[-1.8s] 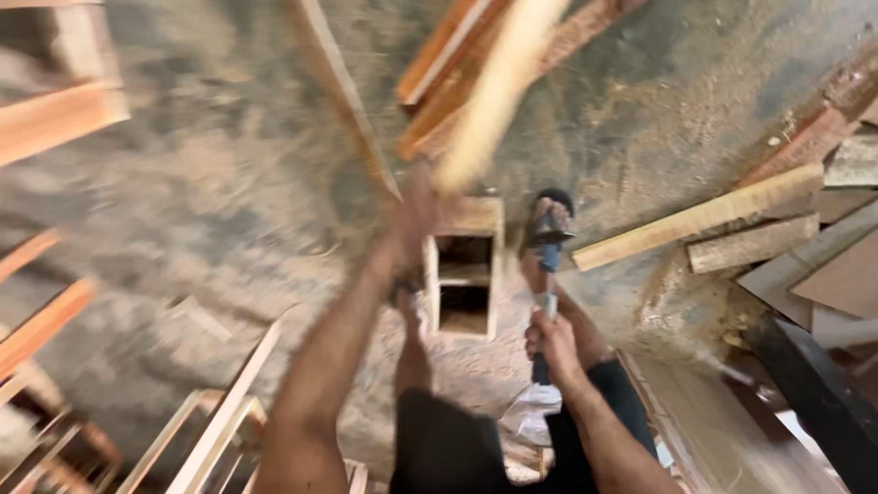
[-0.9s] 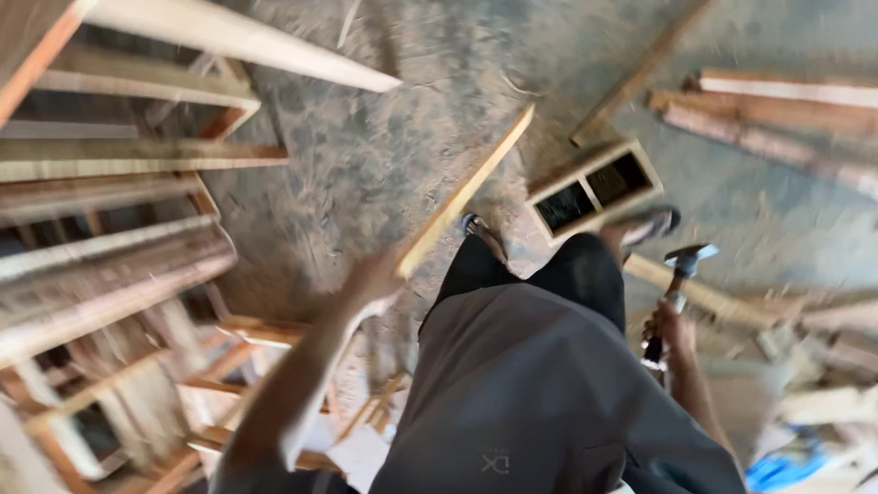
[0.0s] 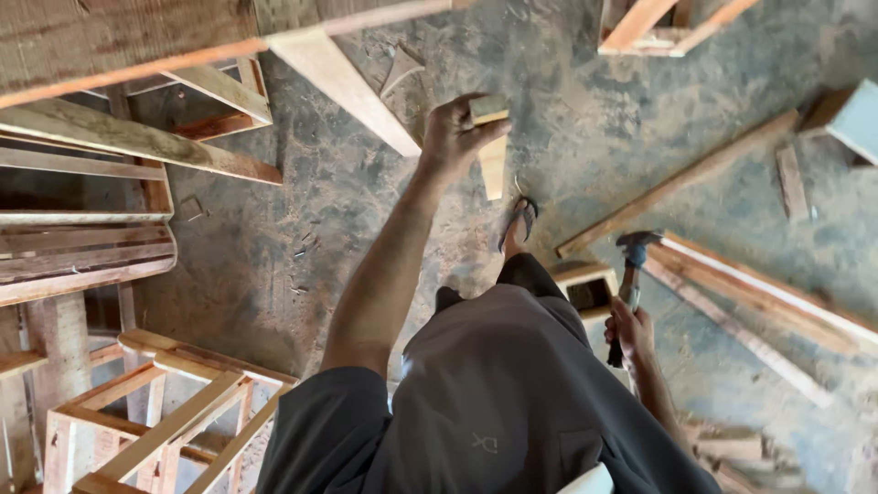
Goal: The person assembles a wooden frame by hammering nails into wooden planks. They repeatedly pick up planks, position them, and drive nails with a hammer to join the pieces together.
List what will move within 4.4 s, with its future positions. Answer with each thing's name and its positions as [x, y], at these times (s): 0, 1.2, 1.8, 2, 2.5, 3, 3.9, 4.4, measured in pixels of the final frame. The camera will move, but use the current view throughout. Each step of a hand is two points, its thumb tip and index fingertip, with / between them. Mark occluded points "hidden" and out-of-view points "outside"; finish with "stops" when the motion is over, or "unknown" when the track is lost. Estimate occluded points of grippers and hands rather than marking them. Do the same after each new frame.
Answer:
hammer with taped handle: [628, 285] [544, 63] [552, 64] [553, 64] [559, 52] outside outside [413, 14]
pale yellow wooden plank: [491, 151] [482, 70] [480, 83] [491, 74] [473, 69] [449, 106] [453, 111] [451, 127]
left hand: [509, 123]/[501, 106] [508, 69]/[486, 43] [504, 76]/[489, 57] [511, 74]/[488, 54] [509, 61]/[483, 38] [517, 63]/[512, 50] [489, 36]/[450, 21] [489, 52]/[451, 41]
right hand: [614, 294]/[612, 307] [555, 75]/[568, 122] [559, 72]/[576, 118] [561, 74]/[577, 120] [564, 66]/[584, 105] outside outside [442, 2]/outside

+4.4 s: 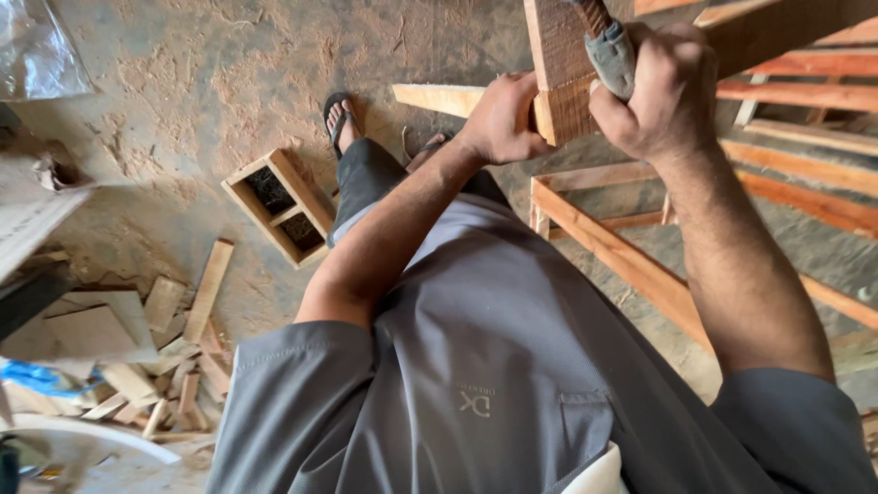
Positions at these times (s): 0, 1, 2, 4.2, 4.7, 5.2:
hammer with taped handle: [601, 30] [618, 42] [627, 53] hidden hidden hidden
pale yellow wooden plank: [460, 102] [476, 104] [534, 101] stops
left hand: [550, 140]/[564, 86] [576, 150]/[566, 96] [517, 144]/[483, 82] unknown
right hand: [613, 75]/[631, 86] [624, 78]/[640, 84] [613, 71]/[627, 60] [351, 177]/[363, 176] [348, 175]/[361, 175] [358, 183]/[372, 183]

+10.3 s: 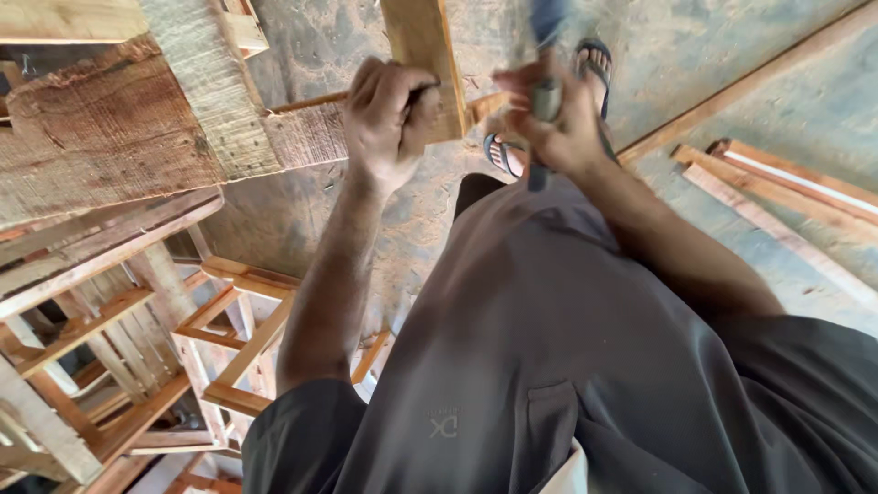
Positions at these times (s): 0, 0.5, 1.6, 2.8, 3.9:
hammer with taped handle: [546, 69] [479, 100] [476, 95] [471, 94] [570, 87]
handful of dark nails: [409, 104] hidden hidden hidden [404, 78]
left hand: [429, 82]/[427, 93] [417, 71]/[423, 55] [407, 68]/[413, 55] [413, 68]/[412, 43] [416, 61]/[412, 48]
right hand: [518, 112]/[518, 90] [462, 136]/[466, 112] [460, 131]/[464, 107] [458, 131]/[460, 104] [537, 117]/[539, 88]

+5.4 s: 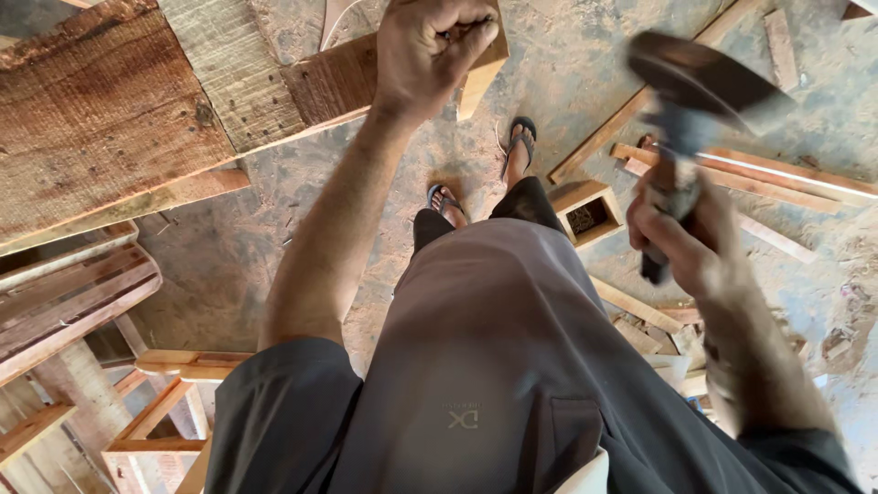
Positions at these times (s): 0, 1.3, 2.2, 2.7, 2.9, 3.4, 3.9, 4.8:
hammer with taped handle: [675, 165] [743, 85] [633, 131] [598, 129] [586, 110] [591, 106] [606, 110] [611, 14]
handful of dark nails: [453, 33] outside outside [455, 15] [450, 27] [450, 33] [442, 19] [426, 24]
left hand: [491, 21]/[489, 27] [459, 2]/[467, 0] outside/[475, 3] [458, 29]/[462, 13] [457, 35]/[460, 22] [452, 45]/[457, 30] [441, 31]/[451, 25] outside/[460, 22]
right hand: [649, 203]/[645, 193] [724, 109]/[669, 127] [644, 142]/[643, 159] [607, 136]/[646, 113] [614, 120]/[649, 79] [617, 120]/[652, 80] [639, 138]/[616, 167] [624, 33]/[620, 84]

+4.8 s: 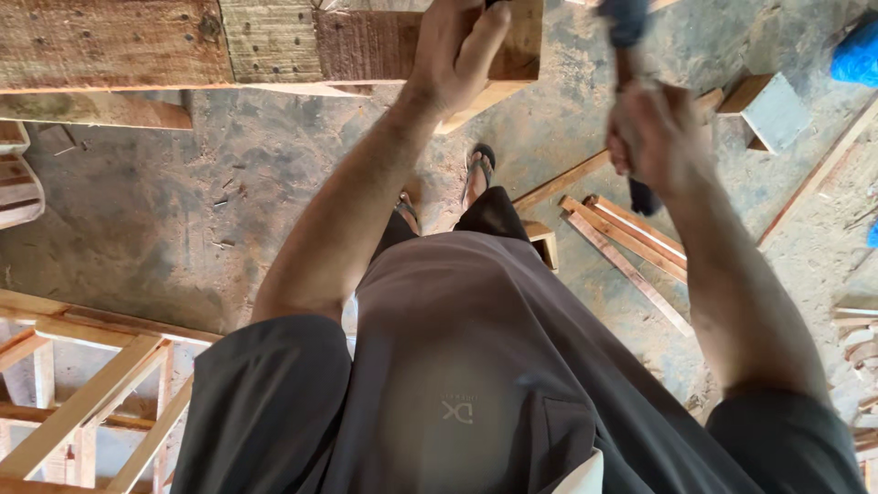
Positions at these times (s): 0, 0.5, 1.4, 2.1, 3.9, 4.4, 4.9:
hammer with taped handle: [628, 71] [572, 85] [562, 89] [563, 90] hidden [575, 139] [559, 98]
left hand: [495, 9]/[490, 33] [476, 14]/[469, 19] [516, 92]/[478, 84] [519, 93]/[475, 84] unknown
right hand: [637, 91]/[618, 134] [576, 93]/[585, 139] [569, 96]/[578, 143] [569, 99]/[578, 143] [670, 153]/[637, 196] [594, 141]/[595, 186] [573, 107]/[577, 150]

